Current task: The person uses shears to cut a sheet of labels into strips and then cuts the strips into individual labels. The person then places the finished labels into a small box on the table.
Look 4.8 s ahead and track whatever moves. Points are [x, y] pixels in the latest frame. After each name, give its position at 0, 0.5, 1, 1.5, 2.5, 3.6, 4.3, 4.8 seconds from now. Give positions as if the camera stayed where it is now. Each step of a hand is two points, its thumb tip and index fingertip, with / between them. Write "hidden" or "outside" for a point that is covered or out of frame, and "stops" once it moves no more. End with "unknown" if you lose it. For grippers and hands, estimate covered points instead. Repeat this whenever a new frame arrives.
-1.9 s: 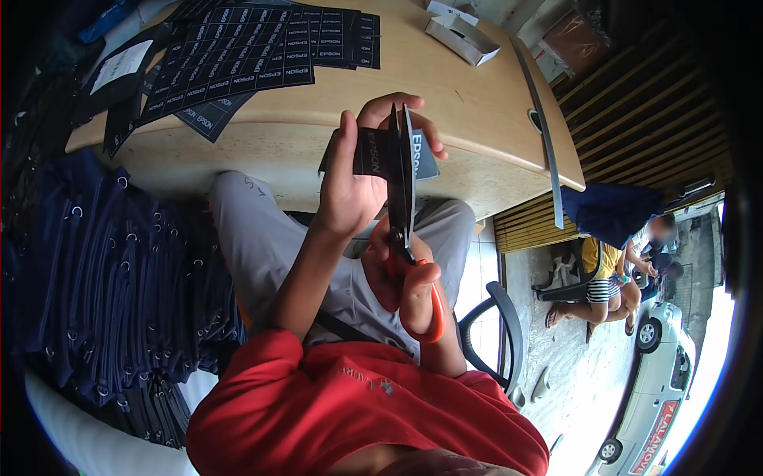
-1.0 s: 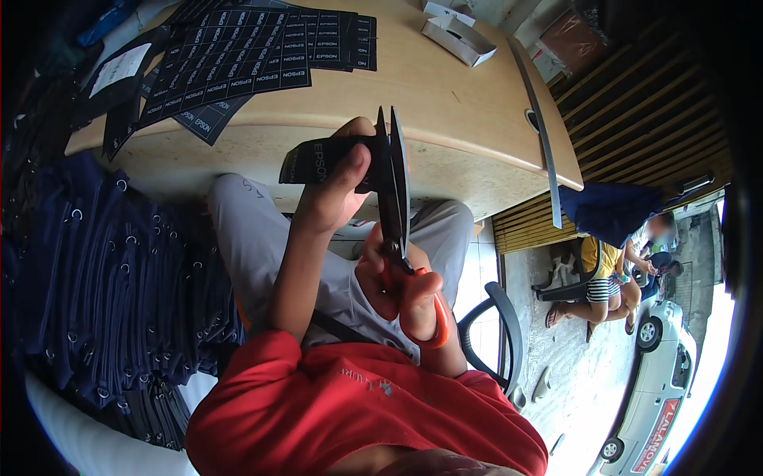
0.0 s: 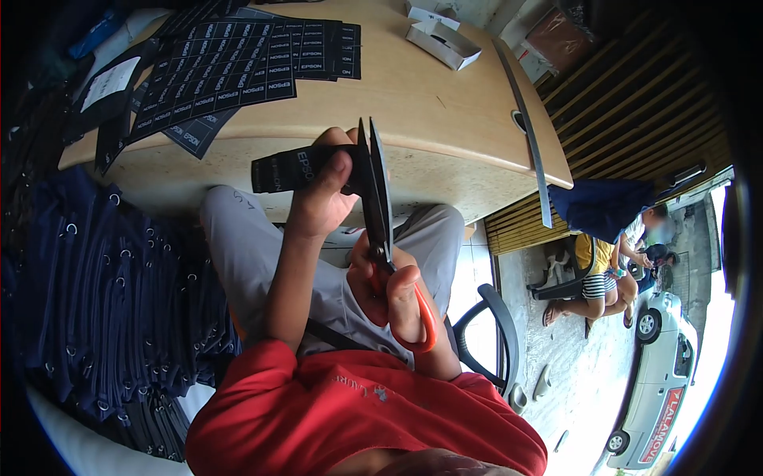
orange-handled shears: [381, 252] [387, 250] [413, 253] [472, 248] [494, 243] [476, 241] [497, 246] [473, 255]
black EPSON label strip: [305, 168] [316, 164] [313, 155] [318, 124] [390, 81] [349, 76] stops
single black EPSON label: hidden hidden hidden hidden hidden hidden [439, 181] [401, 243]
left hand: [338, 156]/[351, 173] [343, 150]/[354, 171] [335, 132]/[350, 150] [339, 112]/[338, 127] [377, 51]/[385, 54] [345, 67]/[361, 56] [456, 198]/[458, 163] [414, 248]/[427, 212]
right hand: [424, 275]/[371, 283] [425, 262]/[374, 281] [449, 265]/[389, 279] [502, 264]/[444, 267] [489, 237]/[475, 254] [466, 235]/[457, 257] [493, 254]/[471, 242] [421, 241]/[459, 246]

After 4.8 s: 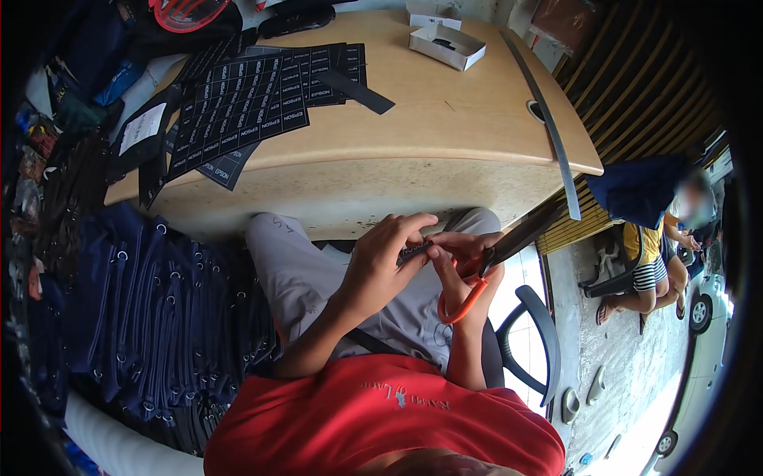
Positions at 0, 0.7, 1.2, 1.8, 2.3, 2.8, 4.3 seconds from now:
orange-handled shears: [486, 258] [427, 252] [410, 248] [417, 240] [425, 235] [418, 241] [384, 253]
single black EPSON label: [412, 251] [390, 255] [386, 246] [390, 239] [400, 233] [395, 237] [357, 213]
left hand: [427, 255]/[432, 219] [396, 230]/[405, 236] [389, 230]/[385, 223] [387, 227]/[388, 227] [394, 231]/[392, 220] [393, 239]/[399, 240] [365, 215]/[366, 215]
right hand: [433, 248]/[471, 250] [401, 248]/[415, 241] [389, 243]/[404, 237] [396, 241]/[411, 232] [404, 240]/[421, 218] [400, 242]/[413, 229] [380, 261]/[375, 259]

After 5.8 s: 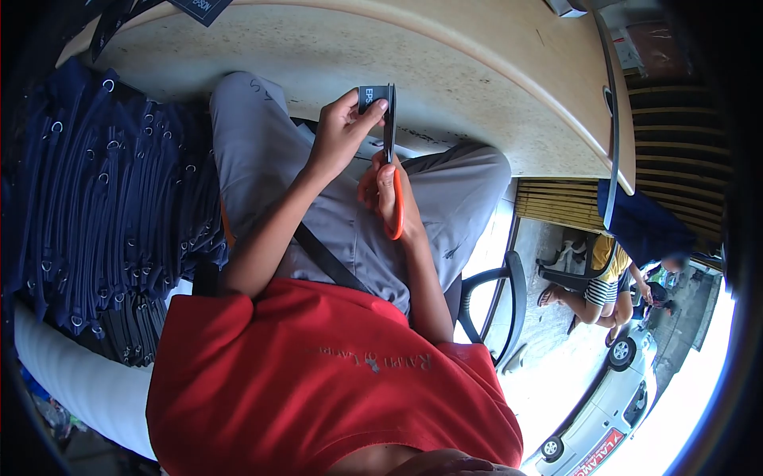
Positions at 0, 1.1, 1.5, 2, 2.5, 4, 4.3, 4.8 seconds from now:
left hand: [384, 103]/[383, 109] [382, 104]/[378, 112] [383, 104]/[379, 111] [382, 103]/[376, 114] [381, 103]/[373, 114] [382, 103]/[377, 112] [382, 105]/[375, 113] [372, 99]/[361, 108]

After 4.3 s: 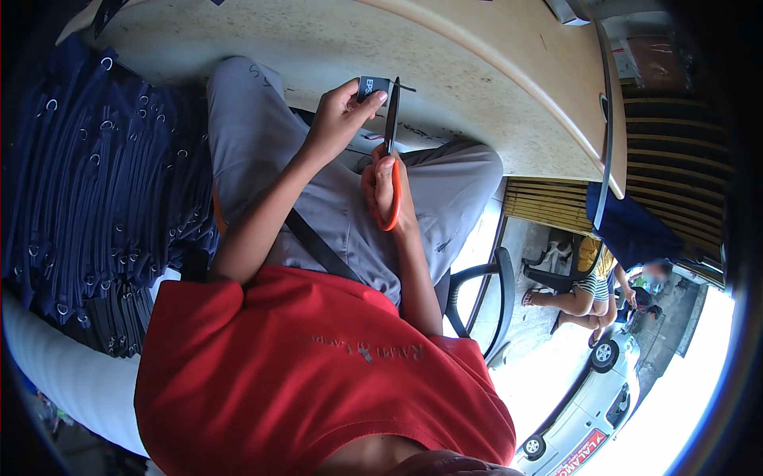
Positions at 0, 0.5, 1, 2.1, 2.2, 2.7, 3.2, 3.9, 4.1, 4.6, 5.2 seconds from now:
orange-handled shears: [387, 151] [382, 150] [384, 150] [398, 148] [400, 147] [401, 147] [398, 147] [433, 155] [444, 164] stops
single black EPSON label: [373, 89] [366, 86] [371, 86] [391, 105] [393, 107] [394, 111] [392, 112] [392, 116] [394, 120] [397, 143] [410, 139]
left hand: [384, 97]/[376, 104] [374, 90]/[362, 99] [375, 90]/[368, 97] [392, 113]/[387, 118] [393, 116]/[385, 122] [394, 120]/[378, 128] [395, 118]/[382, 126] [395, 121]/[380, 128] [401, 133]/[388, 133] [394, 161]/[394, 151] [397, 131]/[397, 131]
right hand: [391, 158]/[376, 168] [379, 156]/[369, 165] [382, 156]/[370, 166] [400, 149]/[380, 163] [402, 148]/[382, 162] [403, 148]/[383, 161] [400, 149]/[381, 163] [435, 155]/[399, 156] [432, 151]/[424, 152] [402, 147]/[432, 152] [407, 146]/[436, 151]

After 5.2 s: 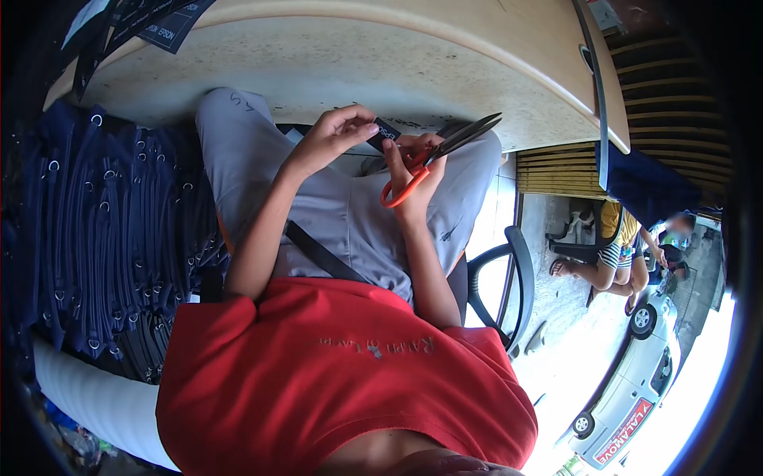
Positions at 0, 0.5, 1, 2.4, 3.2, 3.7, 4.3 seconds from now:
orange-handled shears: [429, 156] [353, 148] [331, 161] [372, 168] [496, 143] [468, 139] [381, 203]
black EPSON label strip: hidden outside outside outside [379, 70] [351, 138] [322, 106]
single black EPSON label: [383, 134] hidden outside outside hidden hidden hidden
left hand: [374, 129]/[375, 128] outside outside outside [329, 19]/[353, 22] [379, 135]/[368, 156] [359, 94]/[341, 122]
right hand: [386, 142]/[416, 140] [335, 149]/[358, 154] [321, 168]/[337, 161] [355, 165]/[367, 155] [428, 141]/[468, 135] [406, 143]/[435, 137] [368, 226]/[363, 208]

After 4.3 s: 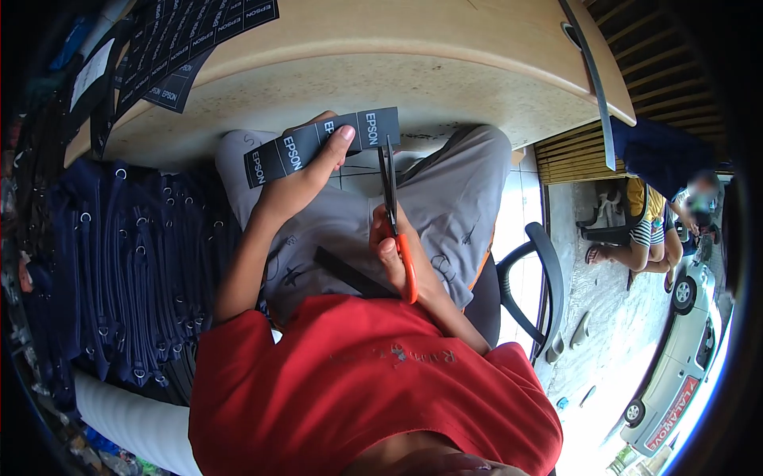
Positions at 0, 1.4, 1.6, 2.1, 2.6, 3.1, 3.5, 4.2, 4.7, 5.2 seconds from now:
black EPSON label strip: [320, 143] [330, 166] [329, 167] [329, 167] [331, 168] [331, 169] [327, 168] [325, 168] [326, 168] [324, 161]
left hand: [350, 126]/[342, 153] [365, 151]/[355, 170] [365, 152]/[358, 169] [363, 148]/[355, 169] stops
right hand: [380, 243]/[379, 226] [367, 249]/[376, 232] [367, 247]/[375, 233] [369, 251]/[375, 233] [372, 245]/[374, 233] [377, 239]/[375, 237] [382, 238]/[374, 236] [378, 228]/[371, 242] [382, 226]/[371, 243] [380, 220]/[370, 243]

